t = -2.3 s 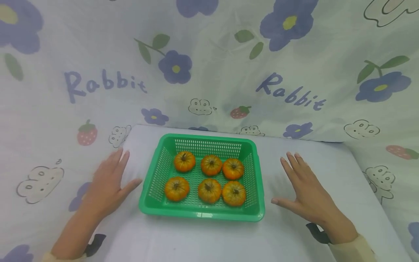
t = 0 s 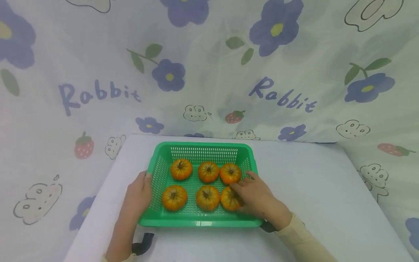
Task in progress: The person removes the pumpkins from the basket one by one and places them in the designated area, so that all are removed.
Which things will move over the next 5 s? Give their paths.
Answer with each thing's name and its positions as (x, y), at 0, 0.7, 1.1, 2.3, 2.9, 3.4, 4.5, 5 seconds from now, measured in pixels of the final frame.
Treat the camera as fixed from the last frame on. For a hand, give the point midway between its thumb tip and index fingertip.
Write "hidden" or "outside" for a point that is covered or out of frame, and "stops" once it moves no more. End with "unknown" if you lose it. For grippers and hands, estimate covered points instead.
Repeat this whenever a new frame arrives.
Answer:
small orange pumpkin: (231, 199) (227, 196) (225, 194) (224, 189) (225, 188) (227, 186) (249, 180) (264, 175)
right hand: (230, 201) (227, 198) (225, 195) (225, 191) (227, 191) (230, 189) (253, 185) (267, 180)

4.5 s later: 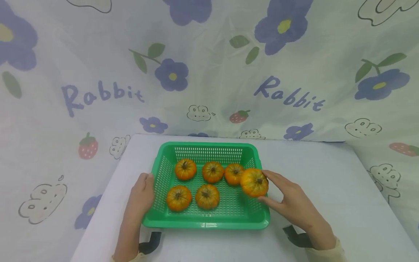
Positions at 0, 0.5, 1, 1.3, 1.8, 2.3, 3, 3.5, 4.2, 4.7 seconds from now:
small orange pumpkin: (254, 183) (269, 177) (276, 175) stops
right hand: (258, 187) (273, 182) (279, 179) (280, 178) (281, 179) (278, 180) (279, 181) (280, 180) (266, 178) (249, 181)

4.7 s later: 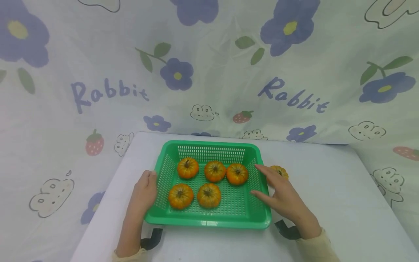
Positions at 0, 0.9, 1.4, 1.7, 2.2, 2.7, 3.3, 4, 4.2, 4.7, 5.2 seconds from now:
right hand: (251, 181) (236, 174) (235, 175) (235, 175) (236, 176) (235, 177) (235, 175) (231, 175) stops

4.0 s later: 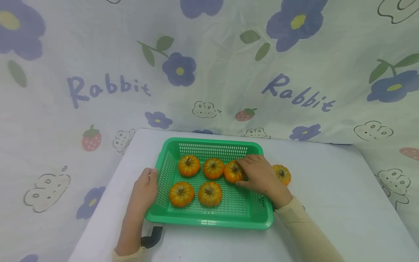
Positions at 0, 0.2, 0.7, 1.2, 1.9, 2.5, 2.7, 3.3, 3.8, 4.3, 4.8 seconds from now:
small orange pumpkin: (234, 172) (234, 172) (234, 172) (233, 172) (234, 172) (233, 171) (234, 171) (233, 170) (232, 169) (232, 167) (235, 163)
right hand: (233, 174) (233, 174) (233, 174) (233, 173) (232, 173) (232, 173) (232, 173) (231, 172) (231, 171) (231, 169) (233, 164)

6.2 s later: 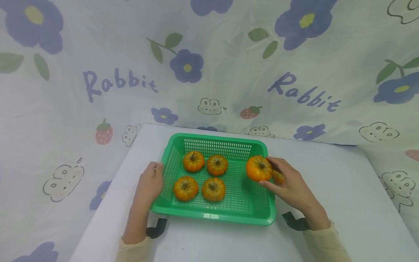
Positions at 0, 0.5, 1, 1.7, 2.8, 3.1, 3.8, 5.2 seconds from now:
small orange pumpkin: (259, 169) (270, 168) (278, 168) (289, 169) (306, 170) (306, 172) (300, 177) (299, 175)
right hand: (261, 172) (272, 172) (280, 172) (292, 172) (310, 173) (310, 175) (303, 179) (306, 179)

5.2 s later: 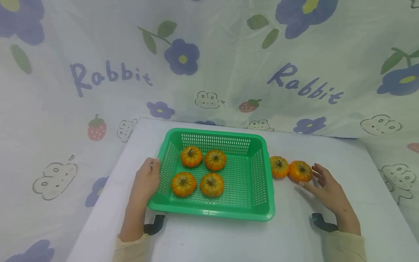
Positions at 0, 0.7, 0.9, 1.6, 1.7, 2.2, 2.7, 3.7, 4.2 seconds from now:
right hand: (306, 174) (297, 165) (278, 162) (218, 152) (213, 153) (211, 160) stops

